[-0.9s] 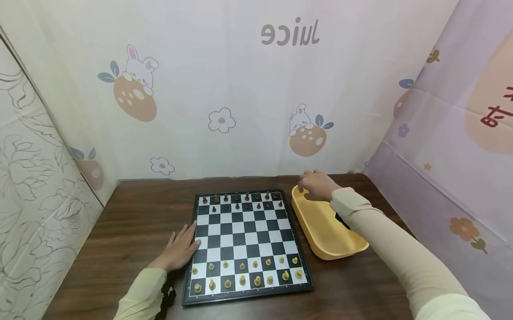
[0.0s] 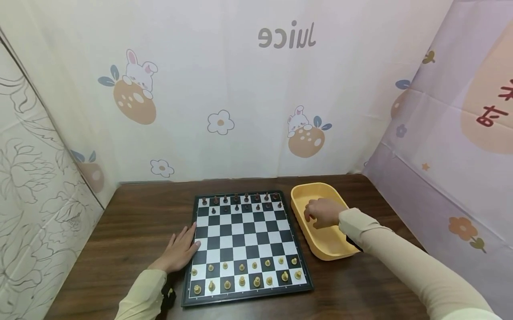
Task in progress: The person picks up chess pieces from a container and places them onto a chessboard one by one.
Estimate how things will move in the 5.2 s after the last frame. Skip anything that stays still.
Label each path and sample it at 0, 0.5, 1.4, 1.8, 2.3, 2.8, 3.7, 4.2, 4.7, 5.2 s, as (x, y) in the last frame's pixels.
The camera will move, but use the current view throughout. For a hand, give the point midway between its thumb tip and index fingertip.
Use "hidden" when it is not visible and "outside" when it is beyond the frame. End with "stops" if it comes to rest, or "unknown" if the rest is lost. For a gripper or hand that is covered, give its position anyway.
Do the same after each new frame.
dark brown chess pawn: hidden hidden hidden (310, 223) (312, 218) (311, 212) (296, 198) (288, 196) (280, 193) (274, 192)
right hand: (321, 225) (321, 231) (319, 229) (320, 228) (321, 224) (322, 215) (305, 202) (298, 198) (291, 194) (285, 193)

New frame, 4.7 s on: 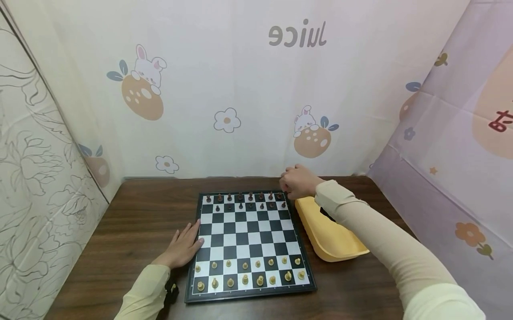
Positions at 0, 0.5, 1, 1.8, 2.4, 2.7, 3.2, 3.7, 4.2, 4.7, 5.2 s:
dark brown chess pawn: (285, 193) (279, 192) (275, 191) (270, 189) (265, 189) (261, 189) (258, 189) (245, 191) (229, 191) (216, 195) (209, 201)
right hand: (296, 194) (290, 193) (286, 193) (279, 190) (274, 191) (270, 192) (267, 192) (255, 192) (237, 194) (226, 198) (218, 202)

